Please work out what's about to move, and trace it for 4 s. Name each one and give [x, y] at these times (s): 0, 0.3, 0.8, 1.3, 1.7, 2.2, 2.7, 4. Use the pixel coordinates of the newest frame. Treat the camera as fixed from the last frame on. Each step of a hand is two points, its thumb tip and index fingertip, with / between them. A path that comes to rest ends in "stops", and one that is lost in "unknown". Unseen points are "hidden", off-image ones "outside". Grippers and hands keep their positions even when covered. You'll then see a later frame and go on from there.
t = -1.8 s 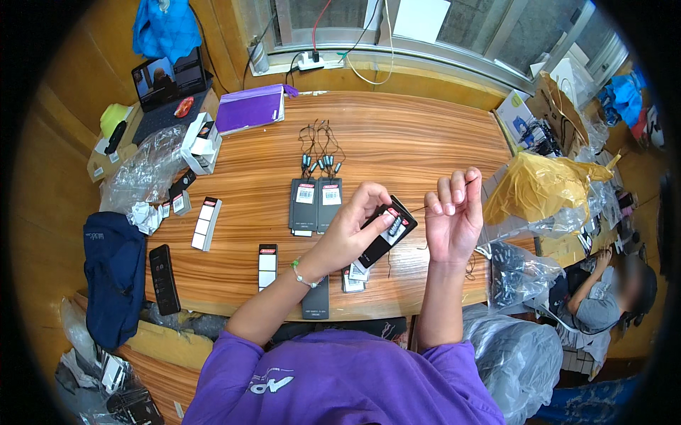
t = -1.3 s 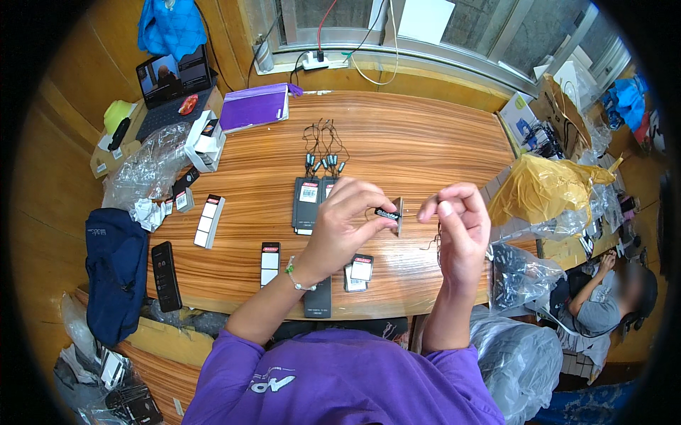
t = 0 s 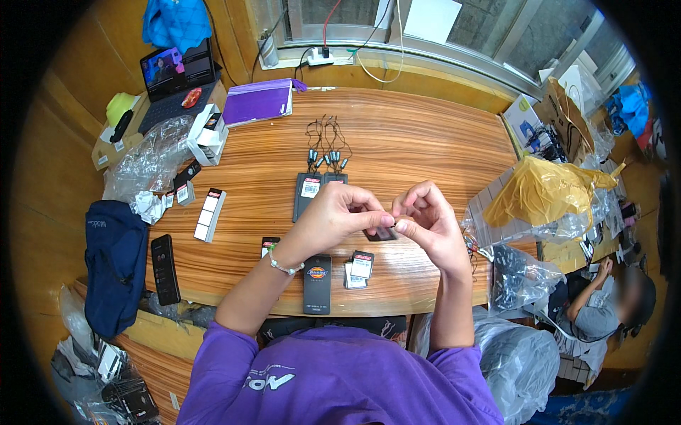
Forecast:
dark hang tag set with barcode and cord: [381, 233] [382, 251] [377, 221] [379, 225] [387, 241] [387, 219] [399, 196] [396, 209]
left hand: [390, 219]/[386, 225] [389, 222]/[384, 226] [382, 203]/[380, 209] [379, 202]/[377, 207] [387, 212]/[385, 211] [376, 195]/[376, 191] [367, 221]/[363, 214] [402, 175]/[390, 148]
right hand: [397, 220]/[406, 205] [394, 225]/[397, 215] [483, 190]/[433, 175] [519, 234]/[481, 230] [416, 218]/[409, 206] [385, 213]/[386, 204] [376, 211]/[367, 195] [410, 182]/[400, 168]

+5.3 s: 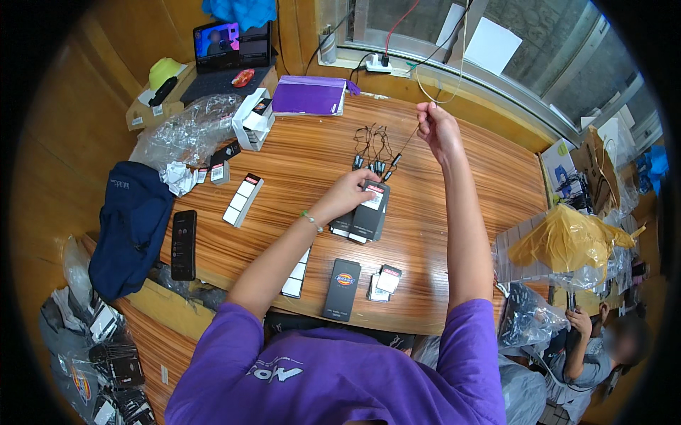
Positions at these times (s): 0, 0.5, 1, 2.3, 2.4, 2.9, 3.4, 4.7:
dark Dickies hang tag: [342, 289] [342, 289] [342, 289] [360, 285] [360, 280] [373, 286] [372, 287] [446, 299]
small barcode label: [388, 278] [388, 278] [387, 279] [360, 278] [358, 271] [372, 276] [372, 277] [455, 298]
left hand: [375, 195]/[378, 183] [371, 200]/[369, 177] [346, 297]/[345, 258] [354, 276]/[355, 257] [352, 270]/[352, 252] [366, 275]/[368, 257] [366, 277]/[369, 259] [459, 295]/[465, 290]
right hand: [432, 104]/[418, 108] [390, 112]/[384, 119] [393, 266]/[397, 251] [452, 272]/[456, 264] [472, 279]/[475, 278] [472, 280]/[475, 282] [481, 278]/[485, 271] [482, 279]/[485, 273]

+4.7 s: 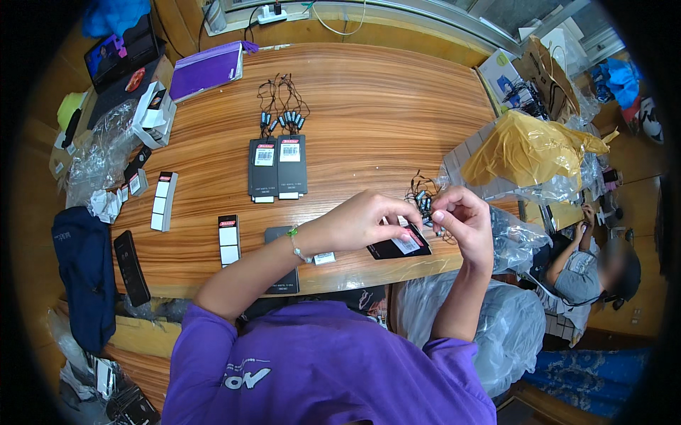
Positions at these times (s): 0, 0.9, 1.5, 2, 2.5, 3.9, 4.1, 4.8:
dark Dickies hang tag: [396, 243] [380, 222] [375, 180] [372, 177] [369, 187] [370, 186] [370, 177] [362, 194]
small barcode label: [406, 240] [387, 216] [379, 195] [372, 177] hidden hidden hidden hidden
black cord with plastic seal: [427, 210] [399, 189] [398, 211] [384, 205] hidden [353, 216] [377, 206] [372, 199]
left hand: [410, 236]/[416, 228] [380, 211]/[386, 201] [367, 183]/[368, 175] [366, 177]/[365, 165] [370, 178]/[367, 167] [365, 194]/[369, 182] [363, 185]/[367, 174] [367, 191]/[371, 179]
right hand: [432, 211]/[435, 204] [481, 192]/[477, 179] [418, 192]/[422, 184] [396, 189]/[400, 186] [386, 184]/[391, 184] [382, 182]/[392, 183] [377, 180]/[387, 175] [376, 179]/[385, 177]

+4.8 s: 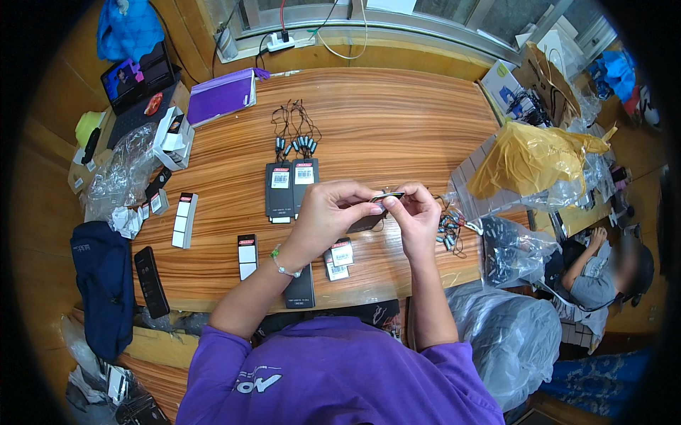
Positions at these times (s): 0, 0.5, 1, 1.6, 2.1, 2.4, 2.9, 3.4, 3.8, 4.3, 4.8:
dark Dickies hang tag: [371, 212] [356, 183] [357, 215] [337, 209] [342, 207] [359, 206] [348, 207] [327, 196] [338, 195] [338, 204] [334, 181]
long black and white label strip: [247, 257] [247, 257] [247, 257] [243, 261] [324, 177] [332, 172] [337, 170] [317, 155] [331, 149] [324, 144] [341, 172]
black cord with plastic seal: [380, 216] [376, 211] [371, 216] [358, 209] [360, 213] [361, 215] [345, 220] [354, 187] [363, 158] [355, 158] [346, 161]
left hand: [376, 209]/[379, 198] [359, 200]/[363, 196] [260, 239]/[254, 211] [238, 241]/[231, 228] [326, 181]/[325, 168] [329, 179]/[333, 166] [336, 180]/[341, 167] [333, 179]/[341, 170] [336, 171]/[341, 164] [343, 174]/[337, 144] [329, 172]/[325, 161]
right hand: [384, 198]/[393, 195] [421, 164]/[418, 164] [417, 154]/[406, 145] [373, 173]/[376, 155] [348, 178]/[352, 153] [352, 172]/[363, 149] [353, 166]/[360, 154] [375, 153]/[372, 156] [419, 123]/[410, 121] [413, 124]/[405, 121] [398, 138]/[395, 133]

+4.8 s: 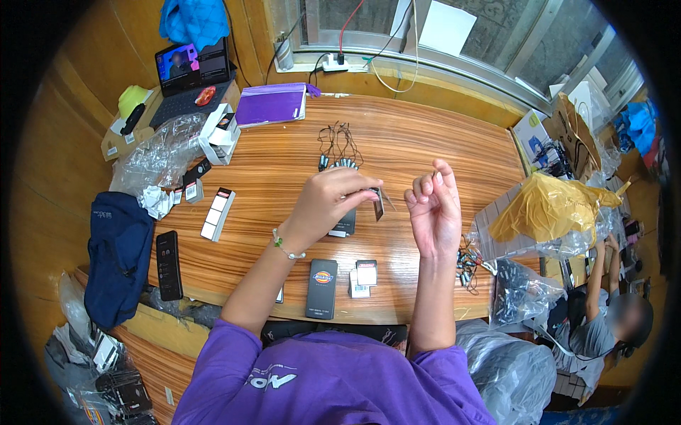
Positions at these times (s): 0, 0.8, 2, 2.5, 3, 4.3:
dark Dickies hang tag: [378, 205] [374, 226] [381, 212] [346, 210] [316, 200] [316, 207]
small barcode label: [379, 216] [375, 220] [390, 207] [357, 198] [321, 184] [319, 190]
black cord with plastic seal: [392, 190] [379, 192] [404, 162] [389, 155] [326, 162] [323, 166]
left hand: [374, 197]/[372, 186] [372, 185]/[377, 184] [381, 209]/[378, 177] [351, 202]/[354, 170] [321, 190]/[316, 173] [199, 232]/[176, 199]
right hand: [440, 176]/[437, 172] [391, 196]/[399, 191] [415, 175]/[403, 182] [389, 156]/[375, 155] [363, 90]/[356, 90] [400, 260]/[383, 216]

